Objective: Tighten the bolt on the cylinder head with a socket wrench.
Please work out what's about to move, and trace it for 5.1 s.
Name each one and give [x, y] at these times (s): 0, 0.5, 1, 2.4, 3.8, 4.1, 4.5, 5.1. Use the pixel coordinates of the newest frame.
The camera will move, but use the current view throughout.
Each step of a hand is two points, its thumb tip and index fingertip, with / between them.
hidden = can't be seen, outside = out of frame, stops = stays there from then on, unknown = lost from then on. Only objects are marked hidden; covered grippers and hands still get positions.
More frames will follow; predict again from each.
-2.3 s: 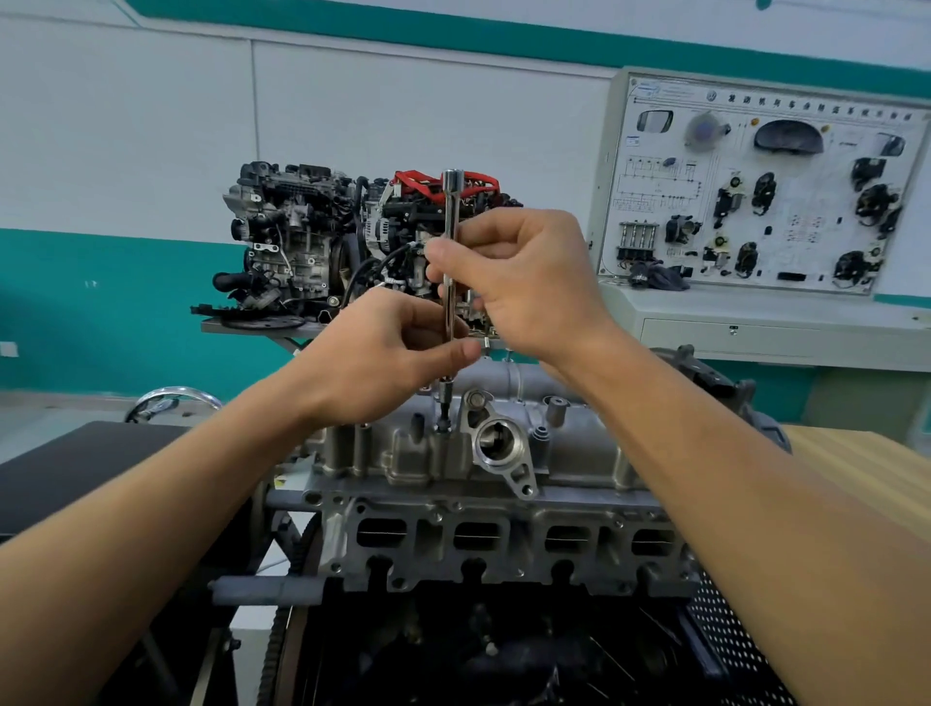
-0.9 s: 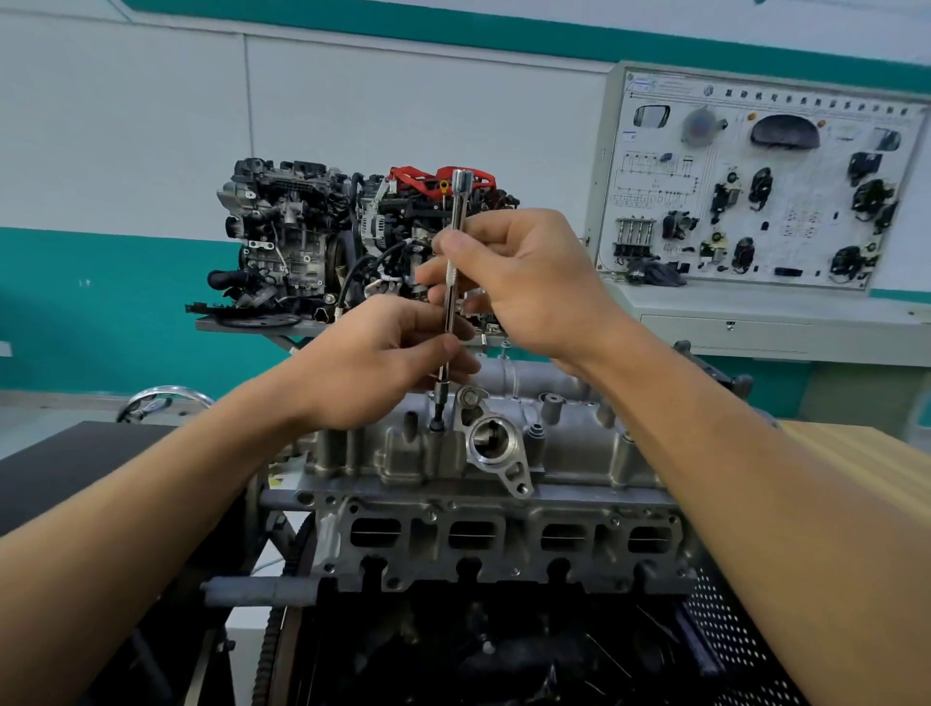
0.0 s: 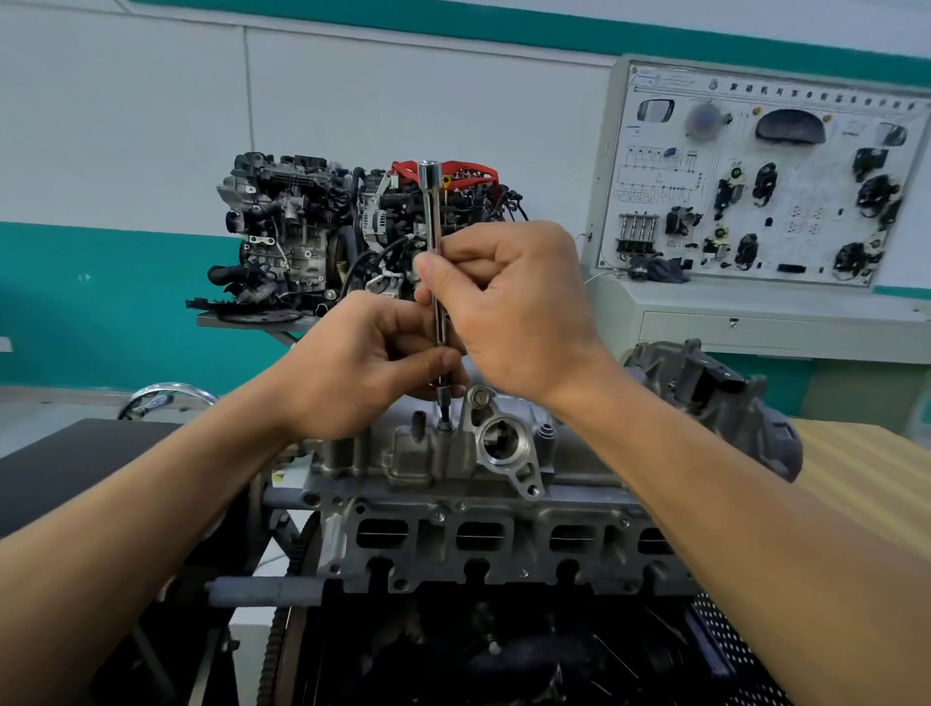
chrome socket extension bar with bit: [438, 291] [479, 290] [352, 248] [338, 272] [344, 276] [335, 276] stops
left hand: [452, 359]/[460, 360] [469, 357]/[469, 345] [354, 339]/[352, 321] [363, 307]/[351, 332] [376, 323]/[362, 348] [345, 324]/[362, 340] [358, 339]/[366, 349] [349, 332]/[364, 337]
right hand: [426, 256]/[430, 295] [478, 242]/[468, 257] [351, 203]/[336, 230] [305, 229]/[348, 255] [320, 230]/[348, 255] [329, 225]/[330, 261] [317, 230]/[319, 261] [331, 234]/[313, 256]

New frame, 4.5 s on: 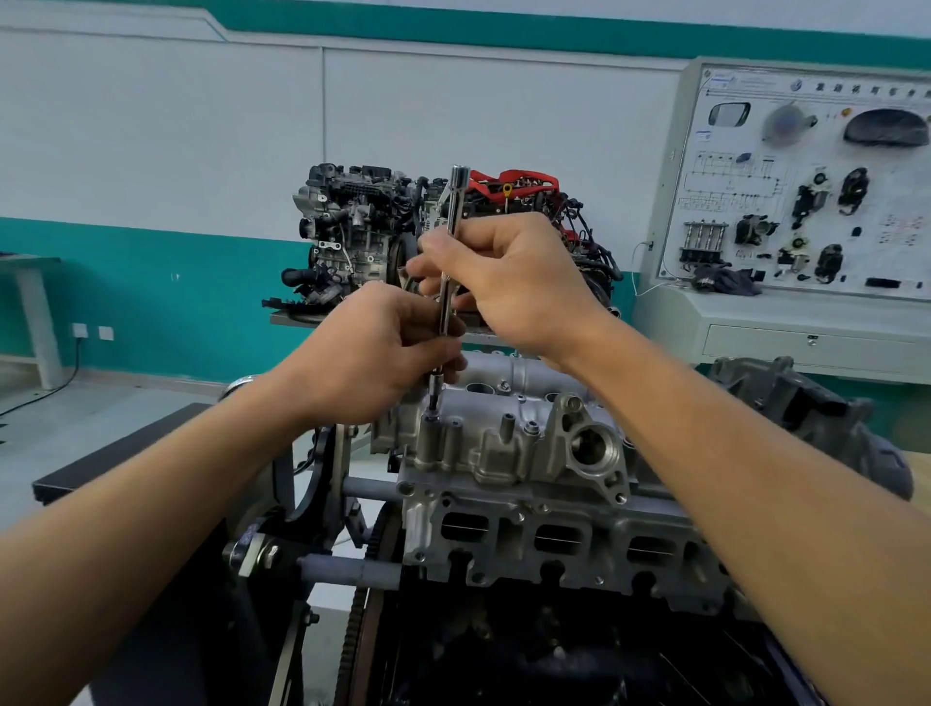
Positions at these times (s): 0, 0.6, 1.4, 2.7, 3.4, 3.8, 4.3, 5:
chrome socket extension bar with bit: [447, 288] [441, 288] [443, 289] [470, 227] [457, 252] stops
left hand: [457, 343]/[462, 353] [449, 336]/[461, 342] [461, 342]/[455, 347] [471, 296]/[465, 298] [459, 294]/[472, 285] [459, 295]/[473, 287] [461, 296]/[461, 308] [455, 290]/[469, 305]
right hand: [431, 243]/[428, 271] [442, 247]/[426, 267] [436, 249]/[433, 289] [468, 177]/[458, 213] [454, 213]/[448, 245] [457, 230]/[446, 241] [466, 215]/[457, 234] [463, 222]/[449, 236]

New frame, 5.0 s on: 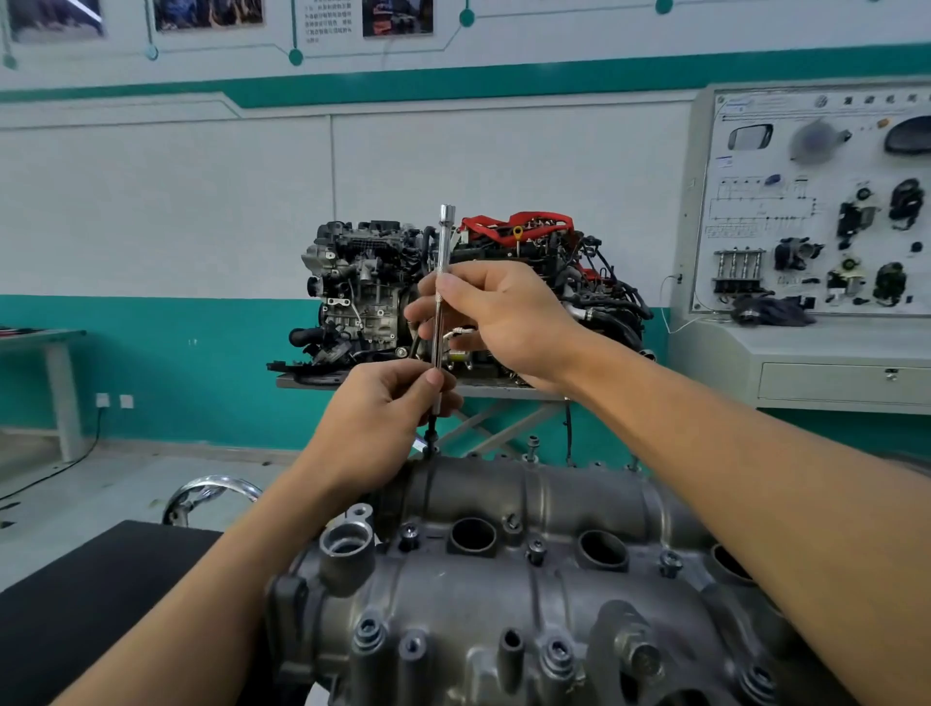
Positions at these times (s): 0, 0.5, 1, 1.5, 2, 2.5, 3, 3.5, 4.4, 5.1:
left hand: [436, 368]/[456, 389] [442, 378]/[458, 386] [443, 375]/[449, 392] [449, 379]/[454, 403] [444, 382]/[454, 400] [442, 382]/[455, 391] [440, 384]/[455, 377] [441, 387]/[455, 381] [447, 394]/[462, 389] [448, 390]/[457, 390]
right hand: [438, 276]/[420, 296] [434, 274]/[413, 292] [423, 288]/[405, 304] [423, 294]/[409, 306] [426, 288]/[416, 304] [418, 297]/[405, 310] [421, 296]/[419, 312] [400, 312]/[442, 321] [400, 295]/[435, 319] [407, 314]/[438, 327]

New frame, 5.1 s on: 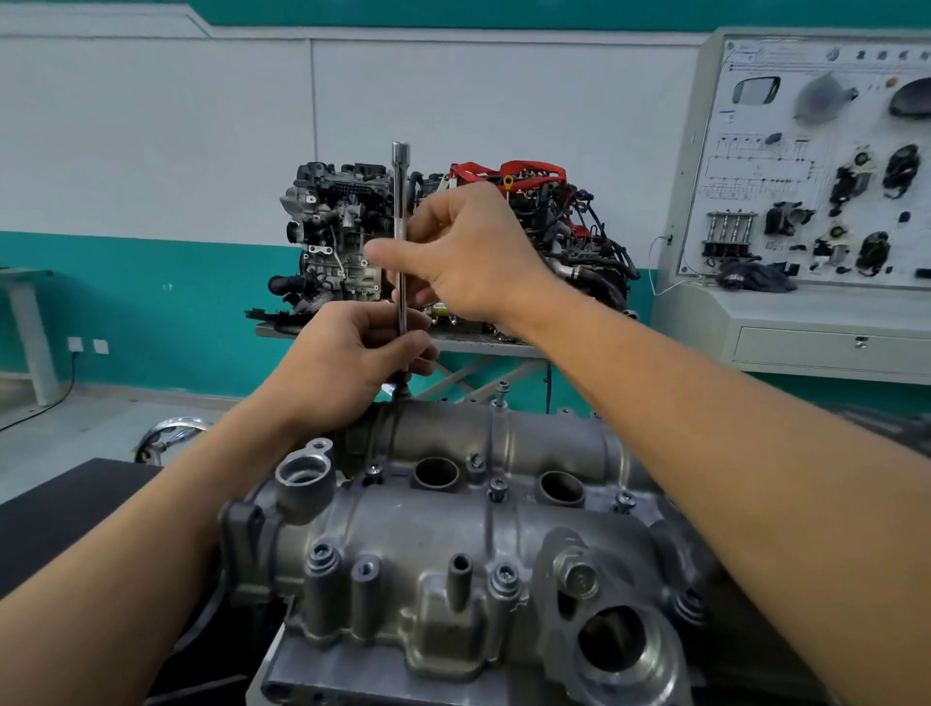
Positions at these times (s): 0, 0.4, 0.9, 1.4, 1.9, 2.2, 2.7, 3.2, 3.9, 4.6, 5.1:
chrome socket extension bar with bit: [400, 268] [412, 272] [407, 273] [405, 274] [513, 243] [524, 253] [512, 266] [513, 268] [525, 269] stops
left hand: [420, 334]/[429, 335] [419, 331]/[435, 338] [419, 333]/[432, 336] [414, 335]/[424, 333] [513, 309]/[513, 313] [525, 324]/[517, 326] [524, 331]/[528, 325] [521, 332]/[521, 334] [525, 336]/[525, 343] stops
right hand: [377, 252]/[410, 267] [393, 243]/[403, 266] [393, 250]/[395, 274] [376, 237]/[428, 283] [502, 193]/[496, 238] [514, 205]/[501, 243] [523, 226]/[498, 221] [497, 240]/[515, 221] [509, 217]/[503, 252] [528, 220]/[509, 231] [515, 240]/[521, 248]

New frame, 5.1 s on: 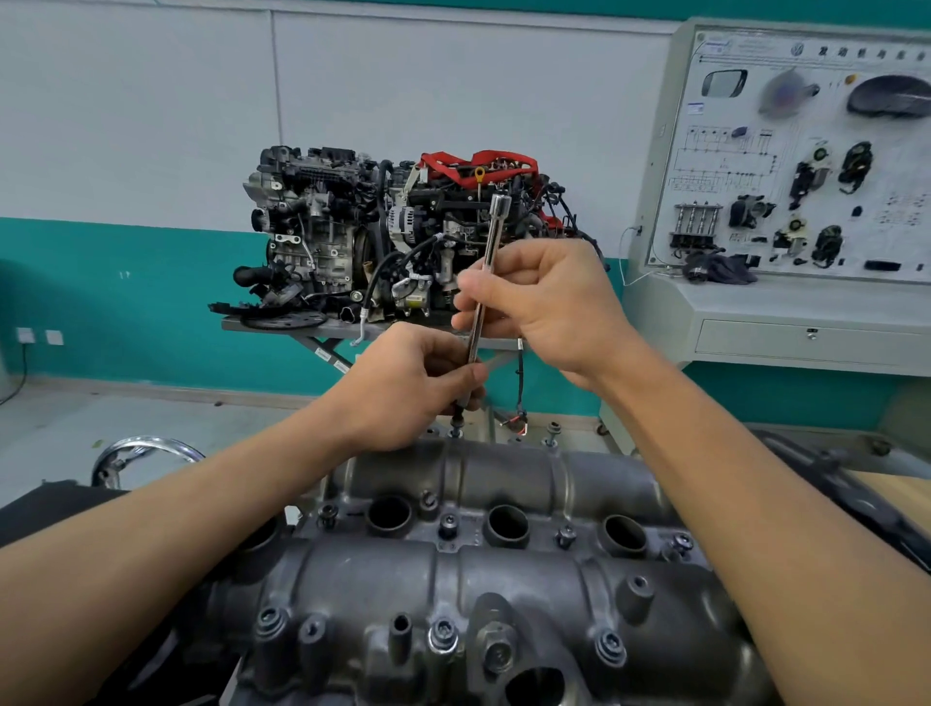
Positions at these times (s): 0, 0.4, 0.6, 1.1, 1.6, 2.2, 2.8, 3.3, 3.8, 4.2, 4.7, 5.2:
left hand: [481, 367]/[482, 377] [480, 367]/[483, 381] [480, 366]/[484, 384] [479, 369]/[483, 382] [479, 377]/[487, 385] [475, 377]/[489, 385] [473, 381]/[483, 388] [471, 385]/[477, 390] [471, 389]/[477, 389] stops
right hand: [467, 281]/[473, 289] [471, 274]/[471, 280] [456, 287]/[466, 284] [474, 284]/[465, 279] [457, 292]/[491, 299] [473, 281]/[464, 280] [439, 293]/[481, 292] [464, 286]/[461, 283] [456, 291]/[468, 294] [459, 300]/[451, 307] [461, 297]/[468, 318] [460, 298]/[464, 316]

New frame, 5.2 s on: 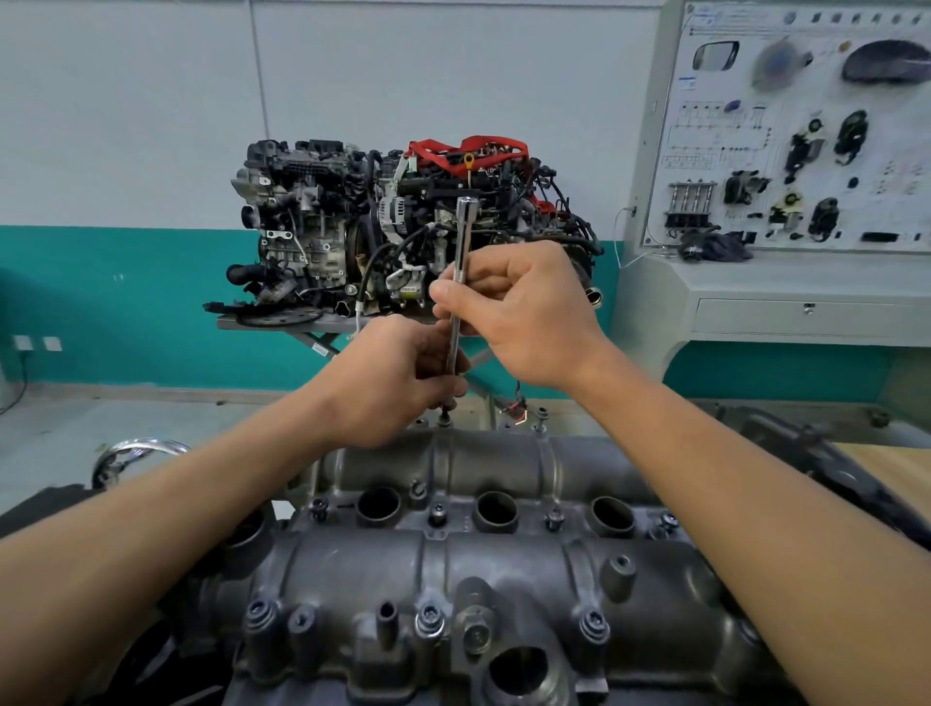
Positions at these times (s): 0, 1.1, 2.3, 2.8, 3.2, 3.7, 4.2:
chrome socket extension bar with bit: [457, 306] [567, 291] [572, 302] [563, 303] [544, 303] [550, 303] [554, 303]
left hand: [456, 383]/[461, 378] [559, 365]/[555, 355] [563, 361]/[562, 369] [558, 362]/[563, 366] [549, 363]/[556, 362] stops
right hand: [441, 287]/[447, 306] [567, 243]/[548, 265] [538, 247]/[563, 274] [538, 274]/[543, 261] [545, 256]/[544, 268] [538, 275]/[518, 290] [543, 276]/[541, 297]

